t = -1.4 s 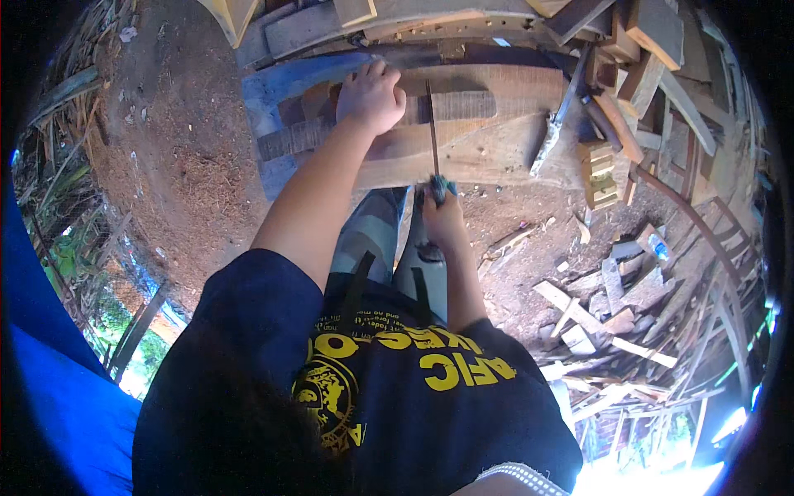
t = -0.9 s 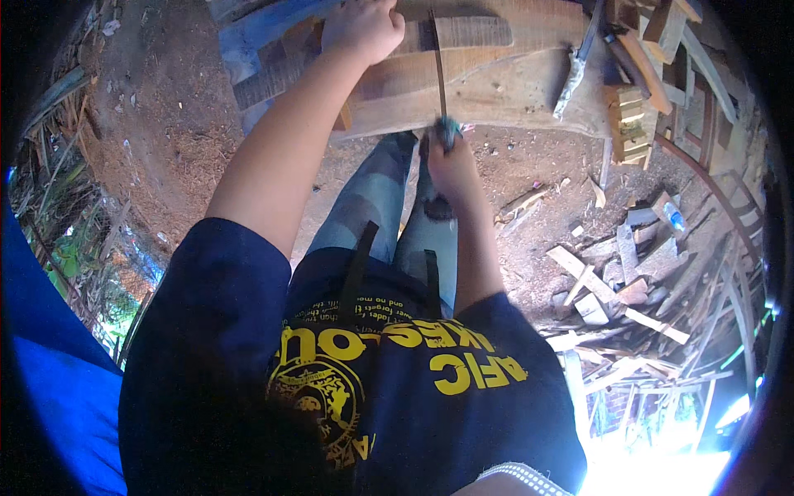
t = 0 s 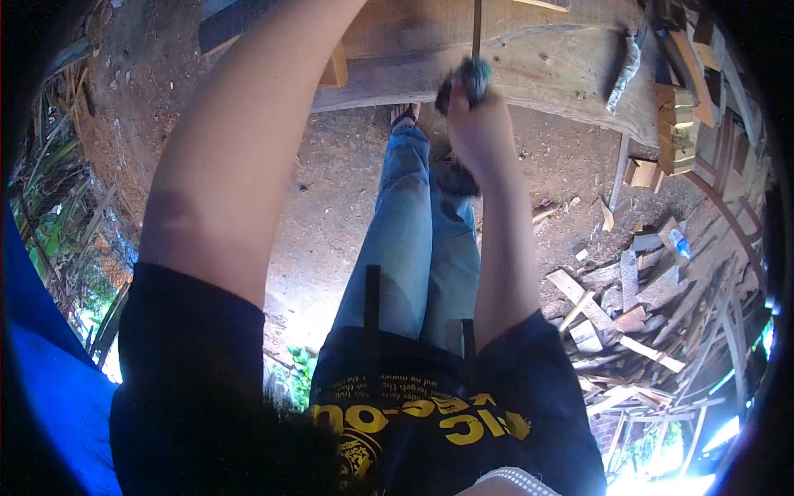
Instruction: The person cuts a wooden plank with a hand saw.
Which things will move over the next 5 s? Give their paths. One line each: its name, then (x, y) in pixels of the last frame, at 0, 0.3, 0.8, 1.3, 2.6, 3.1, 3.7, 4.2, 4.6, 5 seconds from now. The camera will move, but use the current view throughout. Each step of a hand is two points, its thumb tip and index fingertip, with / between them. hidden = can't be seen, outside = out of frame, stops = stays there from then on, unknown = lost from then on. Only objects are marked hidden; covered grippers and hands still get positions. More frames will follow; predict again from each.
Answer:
hand saw with teal and black handle: (475, 68) (476, 109) (481, 83) (432, 98) (470, 47) (479, 82) (485, 13) (476, 75) (480, 98) (481, 87)
right hand: (456, 81)/(458, 104) (459, 120)/(460, 125) (460, 91)/(462, 111) (423, 117)/(431, 125) (455, 44)/(461, 85) (455, 84)/(455, 107) (463, 34)/(463, 71) (456, 74)/(459, 93) (464, 90)/(465, 111) (461, 89)/(456, 98)

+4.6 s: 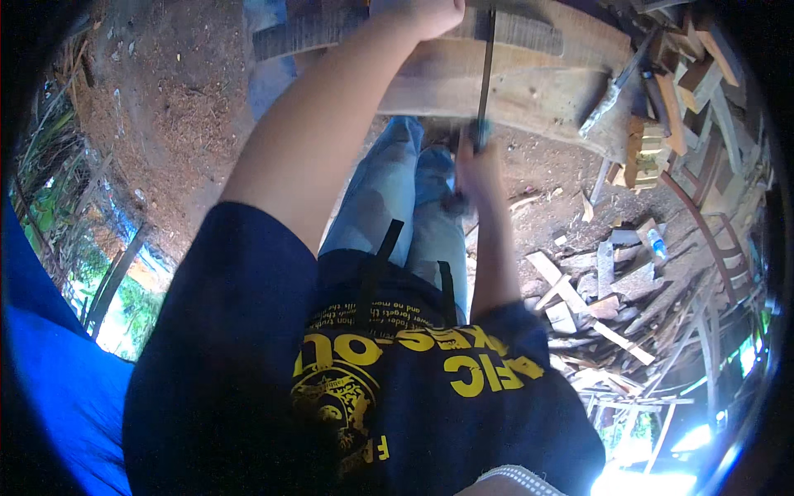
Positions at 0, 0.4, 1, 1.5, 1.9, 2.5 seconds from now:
hand saw with teal and black handle: (481, 120) (483, 111) (492, 59) (479, 86) (484, 114) (523, 212)
left hand: outside outside (456, 2)/outside (448, 2)/outside (447, 0)/outside (465, 23)/outside
right hand: (470, 115)/(468, 127) (467, 113)/(463, 116) (471, 77)/(466, 90) (467, 99)/(468, 106) (471, 122)/(471, 129) (513, 225)/(499, 228)

